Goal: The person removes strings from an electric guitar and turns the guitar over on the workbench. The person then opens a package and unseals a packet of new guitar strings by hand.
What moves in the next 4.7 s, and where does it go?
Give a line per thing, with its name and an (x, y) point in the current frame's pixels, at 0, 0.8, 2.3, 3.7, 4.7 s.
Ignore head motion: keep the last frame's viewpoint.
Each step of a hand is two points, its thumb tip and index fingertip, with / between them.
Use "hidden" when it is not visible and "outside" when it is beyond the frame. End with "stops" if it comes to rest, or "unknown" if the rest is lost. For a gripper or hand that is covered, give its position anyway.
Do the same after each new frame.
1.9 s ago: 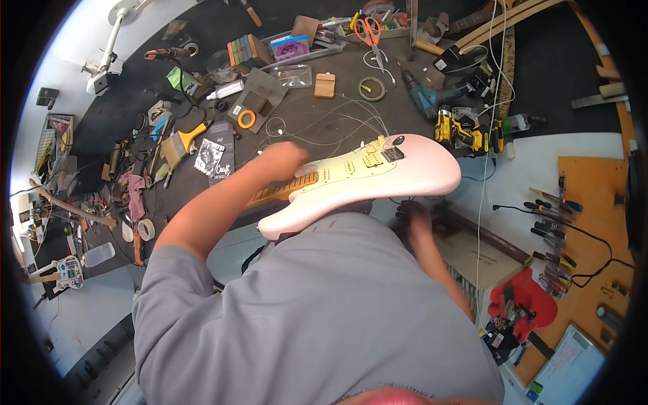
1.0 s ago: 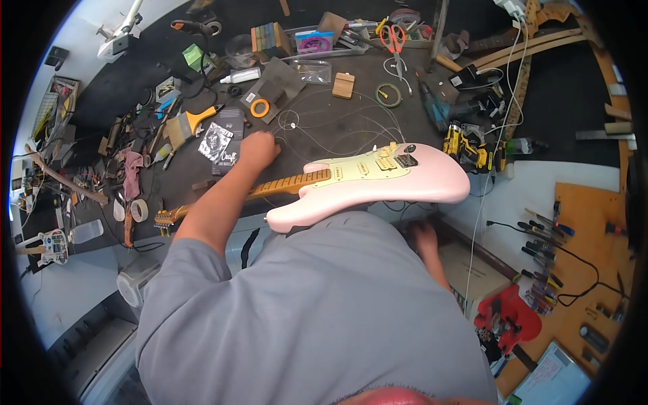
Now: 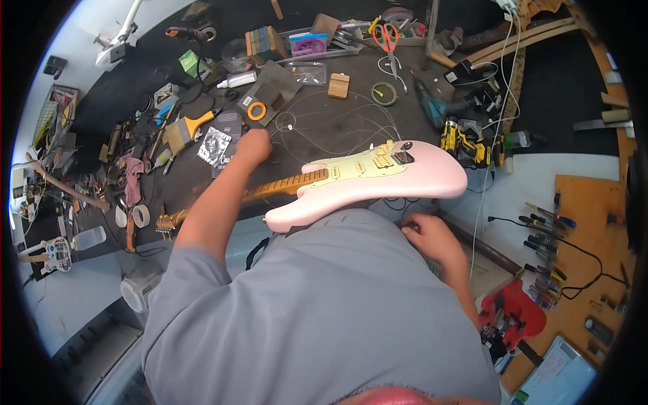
single guitar string: (273, 143) (357, 111) (388, 145) (389, 150) (383, 125)
left hand: (269, 144)/(265, 141) (323, 93)/(327, 79) (365, 152)/(371, 146) (359, 161)/(376, 161) (350, 130)/(348, 123)
right hand: (406, 232)/(407, 224) (386, 130)/(380, 128) (402, 149)/(431, 114) (396, 154)/(414, 130) (399, 138)/(415, 109)

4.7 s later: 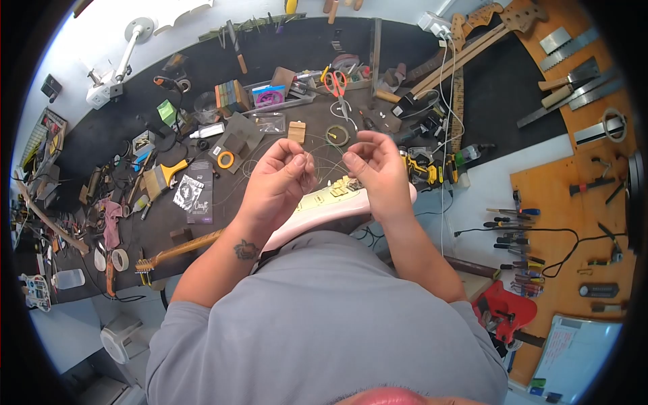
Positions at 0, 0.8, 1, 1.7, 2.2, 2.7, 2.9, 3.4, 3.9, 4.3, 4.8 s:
single guitar string: (327, 152) (326, 155) (320, 146) (326, 161) (336, 148) (379, 149) (392, 162) (398, 204) (386, 217) (390, 222) (409, 230)
left hand: (301, 157)/(300, 152) (302, 162)/(309, 154) (301, 158)/(306, 153) (304, 176)/(319, 170) (283, 135)/(304, 139) (278, 132)/(297, 138) (283, 131)/(301, 137) (388, 214)/(388, 214) (266, 215)/(273, 219) (194, 203)/(201, 208) (187, 204)/(193, 209)
right hand: (342, 161)/(353, 137) (336, 169)/(332, 151) (337, 166)/(333, 147) (343, 160)/(339, 149) (374, 163)/(373, 139) (468, 175)/(472, 170) (484, 202)/(489, 195) (431, 203)/(416, 197) (466, 213)/(463, 210) (476, 222)/(475, 219) (496, 234)/(495, 234)

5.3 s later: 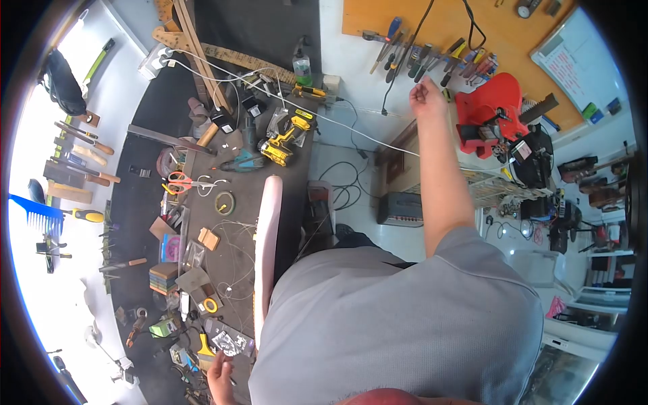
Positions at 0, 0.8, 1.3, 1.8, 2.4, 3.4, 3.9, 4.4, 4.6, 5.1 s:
pink electric guitar: (263, 263) (252, 256) (250, 255) (248, 254) (248, 251) (250, 250) (251, 249) (252, 249) stops
single guitar string: (329, 213) hidden hidden hidden (282, 227) (277, 228) stops
left hand: (227, 364)/(221, 351) (247, 307)/(238, 294) unknown
right hand: (426, 77)/(426, 78) (528, 52)/(531, 49) unknown

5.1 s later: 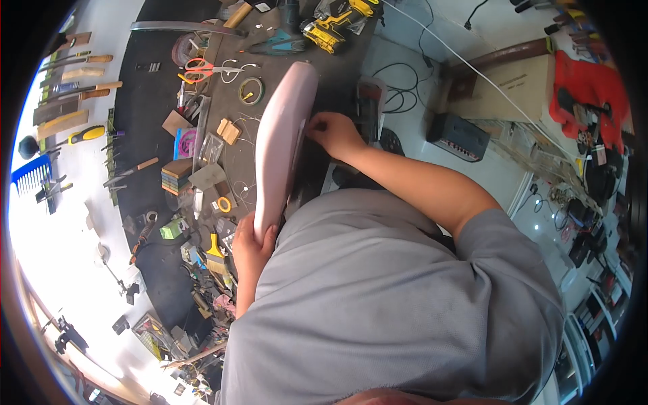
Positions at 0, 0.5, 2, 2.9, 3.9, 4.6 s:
pink electric guitar: (277, 157) (282, 159) (281, 159) (287, 162) (301, 169) (311, 162)
single guitar string: (305, 130) hidden hidden hidden (281, 121) (238, 181)
left hand: (272, 228)/(258, 213) (279, 232)/(259, 215) (277, 230)/(259, 212) (283, 230)/(264, 211) (282, 126)/(287, 125) (191, 246)/(193, 244)
right hand: (309, 134)/(311, 128) (310, 129)/(311, 121) (308, 129)/(310, 121) (309, 129)/(307, 121) (305, 117)/(304, 106) (333, 138)/(333, 123)

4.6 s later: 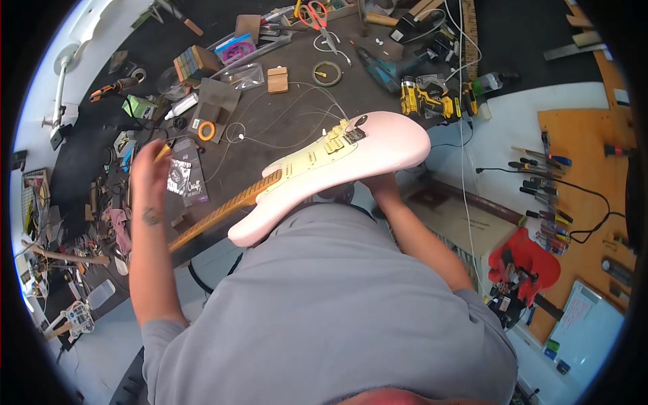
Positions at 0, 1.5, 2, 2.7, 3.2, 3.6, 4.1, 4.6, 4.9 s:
pink electric guitar: (324, 168) (322, 166) (318, 168) (318, 169) (318, 170) (319, 172) (319, 166) (314, 164) (310, 168)
single guitar string: (253, 127) (305, 83) (285, 73) (292, 97) (287, 97) (277, 103) (304, 100) hidden hidden
bunch of guitar strings: (299, 109) (305, 81) (286, 73) (293, 93) (291, 94) (281, 102) (304, 96) (287, 106) (262, 111)
left hand: (155, 142)/(158, 142) (255, 68)/(267, 56) (224, 40)/(226, 35) (192, 14)/(192, 7) (173, 66)/(181, 56) (151, 77)/(150, 70) (266, 108)/(271, 99) (259, 120)/(259, 118) (256, 114)/(255, 111)
right hand: (359, 168)/(364, 157) (418, 147)/(413, 140) (430, 135)/(417, 125) (427, 142)/(413, 134) (428, 146)/(413, 134) (429, 134)/(412, 126) (424, 118)/(409, 115) (420, 107)/(402, 105) (418, 98)/(405, 99)

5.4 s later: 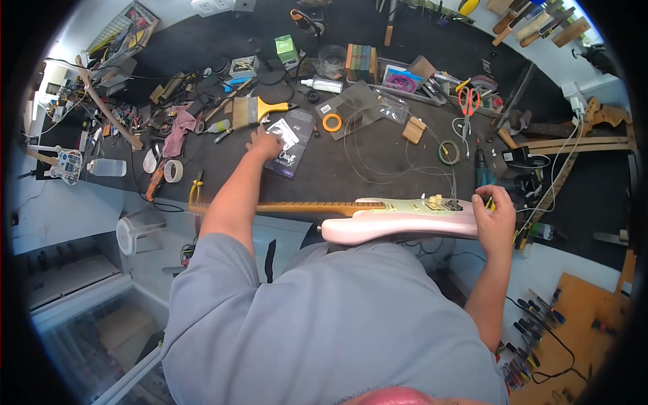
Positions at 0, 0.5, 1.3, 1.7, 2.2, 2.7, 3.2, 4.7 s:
clear string packet: (281, 136) (328, 143) (382, 194) (377, 191) (388, 193) (384, 182) (375, 176) (378, 177)
torn clear plastic strip: hidden hidden hidden (374, 164) (374, 159) (350, 185) (350, 180) hidden
left hand: (280, 147)/(278, 144) (318, 146)/(321, 146) (374, 164)/(377, 164) (367, 165)/(373, 164) (363, 164)/(367, 164) (356, 156)/(359, 155) (350, 148)/(352, 148) (355, 163)/(363, 158)
right hand: (477, 199)/(482, 195) (409, 179)/(411, 173) (393, 178)/(404, 171) (385, 194)/(393, 177) (380, 199)/(392, 173) (385, 193)/(394, 175) (385, 192)/(392, 178) (390, 187)/(397, 170)

